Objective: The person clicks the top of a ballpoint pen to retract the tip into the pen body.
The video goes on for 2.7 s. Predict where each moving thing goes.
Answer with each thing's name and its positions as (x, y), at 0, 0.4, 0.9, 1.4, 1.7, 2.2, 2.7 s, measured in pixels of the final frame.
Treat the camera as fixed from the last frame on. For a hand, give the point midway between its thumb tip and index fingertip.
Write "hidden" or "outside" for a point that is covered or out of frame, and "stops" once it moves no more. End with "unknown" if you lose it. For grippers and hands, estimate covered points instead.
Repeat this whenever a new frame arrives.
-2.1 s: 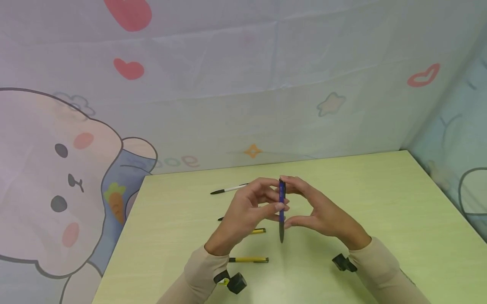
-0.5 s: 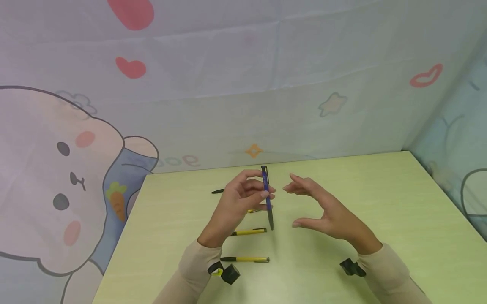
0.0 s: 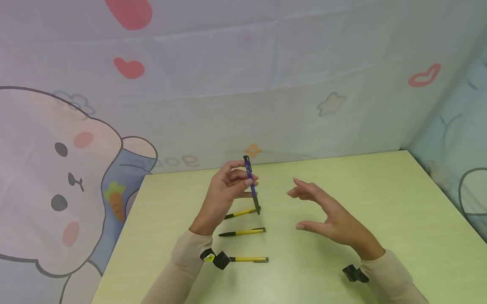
blue ballpoint pen: (252, 184) (246, 183) (242, 182) (239, 186) (236, 187) (234, 189) (236, 192)
left hand: (249, 172) (242, 170) (240, 170) (240, 174) (240, 176) (240, 180) (241, 187)
right hand: (292, 201) (298, 200) (304, 200) (307, 200) (308, 200) stops

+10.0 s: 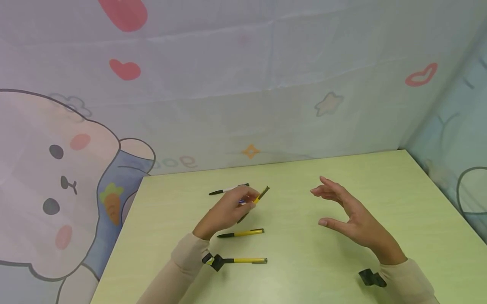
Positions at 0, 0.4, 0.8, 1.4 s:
yellow ballpoint pen: (253, 204) (258, 206) (259, 208) (268, 211)
left hand: (255, 198) (259, 199) (259, 200) (267, 204)
right hand: (315, 198) (313, 196) (309, 197) (302, 197)

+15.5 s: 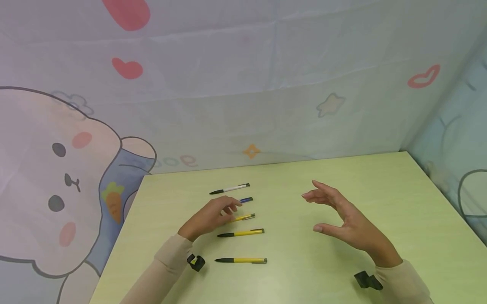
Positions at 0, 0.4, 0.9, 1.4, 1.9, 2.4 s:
left hand: (237, 207) (240, 212) (244, 217) (247, 220) (249, 224) (251, 226)

